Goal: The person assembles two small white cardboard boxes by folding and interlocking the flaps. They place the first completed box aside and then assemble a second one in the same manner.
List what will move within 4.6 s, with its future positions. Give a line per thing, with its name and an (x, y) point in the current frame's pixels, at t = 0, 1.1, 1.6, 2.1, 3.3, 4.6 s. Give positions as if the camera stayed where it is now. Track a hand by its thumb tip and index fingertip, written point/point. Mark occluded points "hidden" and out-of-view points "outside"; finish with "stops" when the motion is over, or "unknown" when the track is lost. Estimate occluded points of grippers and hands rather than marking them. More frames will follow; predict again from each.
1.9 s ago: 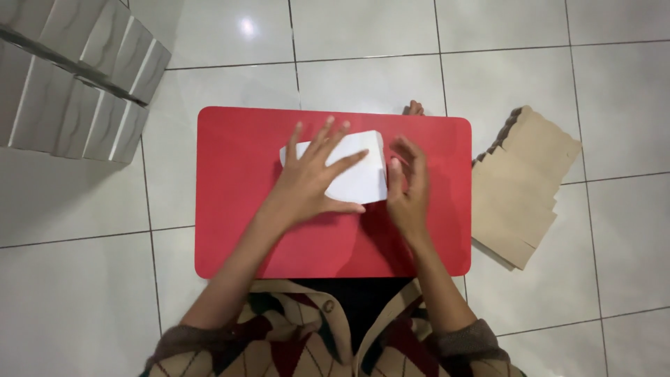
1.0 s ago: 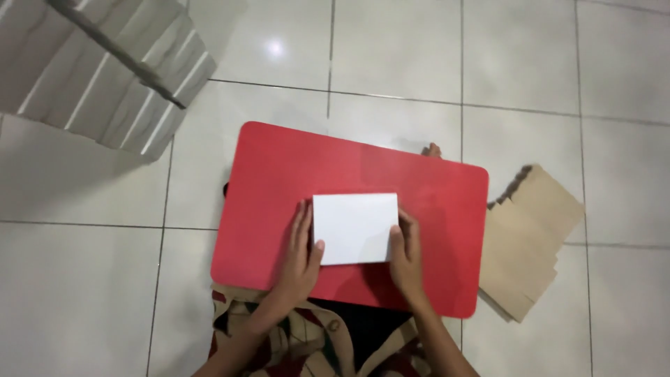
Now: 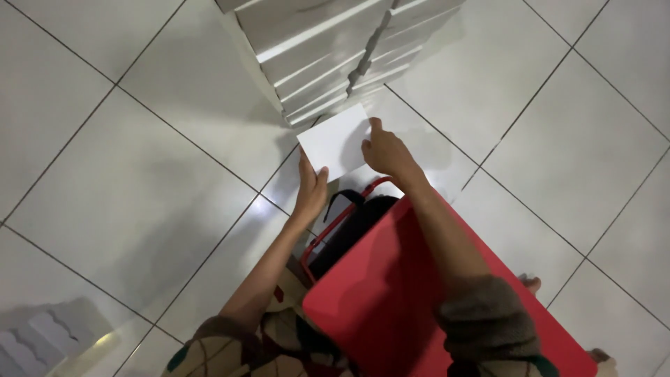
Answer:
small white cardboard box: (337, 142) (214, 183) stops
white and brown foldable cardboard box: (545, 268) (545, 268) (545, 268) (390, 147) (458, 190) (388, 228)
left hand: (326, 165)/(301, 142) (350, 196)/(357, 175) (292, 196)/(288, 186) (388, 229)/(393, 181) (425, 210)/(451, 188) (340, 240)/(301, 195)
right hand: (365, 143)/(371, 123) (379, 193)/(380, 170) (367, 185)/(364, 161) (436, 202)/(448, 194) (530, 219)/(535, 212) (412, 247)/(457, 230)

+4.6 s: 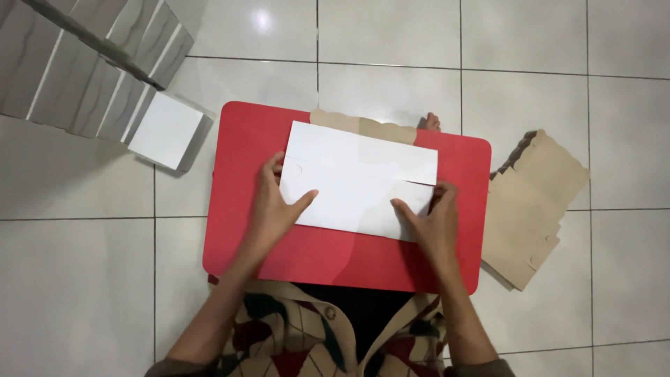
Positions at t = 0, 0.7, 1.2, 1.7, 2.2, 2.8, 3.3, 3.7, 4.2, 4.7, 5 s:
white and brown foldable cardboard box: (358, 176) (354, 179) (356, 176) (359, 180) (359, 188) (353, 193) (355, 185) (359, 178) (368, 171) (367, 188) (370, 176)
left hand: (317, 197)/(276, 151) (362, 208)/(356, 172) (331, 185)/(314, 156) (339, 145)/(349, 124) (334, 156)/(321, 126) (367, 182)/(365, 149) (324, 162)/(288, 129) (306, 165)/(283, 136) (299, 224)/(296, 219) (305, 225)/(282, 191) (352, 230)/(345, 186)
right hand: (392, 204)/(438, 186) (368, 200)/(372, 171) (398, 184)/(411, 162) (385, 150)/(394, 136) (386, 171)/(401, 146) (367, 180)/(371, 151) (402, 176)/(427, 150) (421, 168)/(455, 146) (478, 243)/(474, 241) (456, 231)/(449, 200) (383, 226)/(397, 188)

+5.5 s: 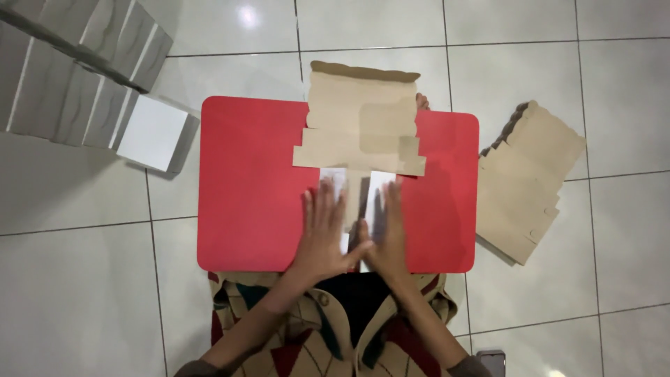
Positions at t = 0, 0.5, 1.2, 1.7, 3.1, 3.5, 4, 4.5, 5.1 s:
white and brown foldable cardboard box: (359, 171) (366, 176) (352, 164) (355, 166) (357, 143) (351, 144) (348, 132) (344, 137) (340, 135)
left hand: (377, 248)/(344, 188) (359, 237)/(359, 190) (407, 243)/(392, 182) (397, 227)/(383, 179) (390, 149)/(387, 130) (387, 146)/(391, 125) (396, 132)/(387, 124) (401, 248)/(386, 198) (364, 203)/(356, 197)
right hand: (363, 222)/(389, 184) (443, 182)/(450, 166) (398, 126)/(404, 136) (389, 134)/(398, 138) (418, 155)/(413, 155) (411, 143)/(405, 151) (410, 145)/(407, 150) (414, 151)/(411, 153) (406, 147)/(418, 147)

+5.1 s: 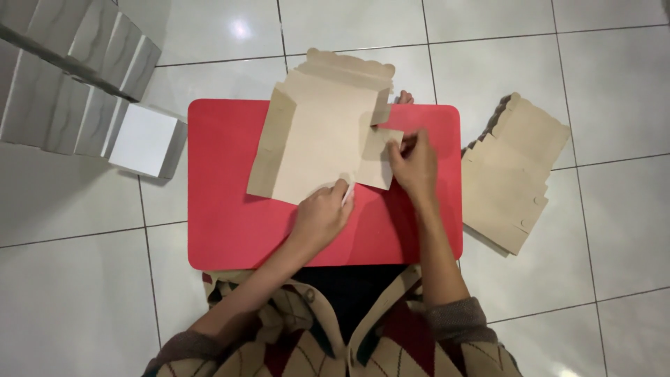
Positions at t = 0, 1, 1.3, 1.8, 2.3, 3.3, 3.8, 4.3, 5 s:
white and brown foldable cardboard box: (327, 133) (327, 117) (322, 115) (315, 118) (312, 113) (311, 113) (321, 110) (330, 112) (325, 110)
left hand: (353, 199)/(346, 193) (350, 169)/(344, 156) (372, 153)/(355, 139) (356, 132)/(342, 138) (359, 129)/(347, 120) (355, 145)/(366, 128) (359, 136)/(361, 124) (355, 164)/(353, 151) (350, 142)/(352, 130)
right hand: (391, 142)/(404, 141) (364, 152)/(370, 153) (362, 156)/(370, 154) (385, 149)/(382, 149) (380, 130)/(381, 141) (376, 128)/(378, 128) (366, 137)/(392, 103) (359, 139)/(415, 82) (363, 153)/(373, 144)

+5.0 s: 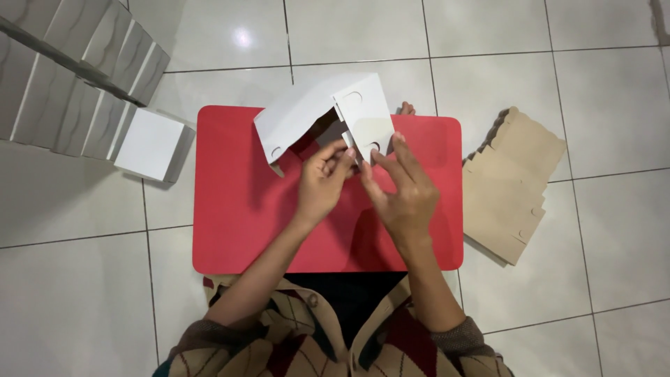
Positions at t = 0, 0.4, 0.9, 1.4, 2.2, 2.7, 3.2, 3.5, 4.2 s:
white and brown foldable cardboard box: (330, 120) (328, 121) (330, 123) (331, 126) (328, 123) (334, 117) (323, 140) (325, 145) (320, 141)
left hand: (354, 152)/(355, 140) (357, 154)/(352, 137) (361, 151)/(358, 130) (359, 151)/(356, 129) (352, 141)/(351, 127) (368, 150)/(364, 111) (347, 166)/(348, 135) (360, 218)/(349, 172) (353, 169)/(343, 184)
right hand: (366, 163)/(376, 154) (385, 153)/(384, 151) (381, 148)/(379, 147) (379, 151)/(379, 149) (348, 171)/(367, 141) (344, 173)/(402, 107) (389, 126)/(386, 108) (371, 123)/(378, 108) (378, 180)/(388, 144)

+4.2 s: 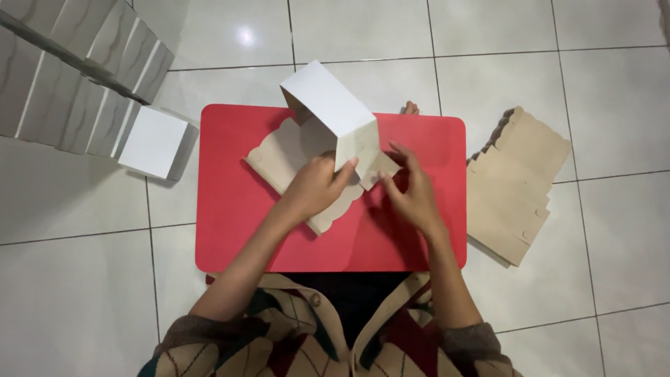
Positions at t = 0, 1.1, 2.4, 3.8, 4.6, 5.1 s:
white and brown foldable cardboard box: (322, 136) (319, 128) (310, 122) (308, 126) (312, 129) (305, 128)
left hand: (356, 164)/(346, 179) (347, 171)/(343, 167) (341, 156)/(338, 150) (343, 166)/(340, 155) (342, 164)/(343, 151) (347, 163)/(341, 155)
right hand: (381, 175)/(391, 140) (395, 146)/(392, 141) (352, 161)/(357, 163) (340, 165)/(347, 158) (352, 174)/(356, 171) (354, 166)/(355, 163)

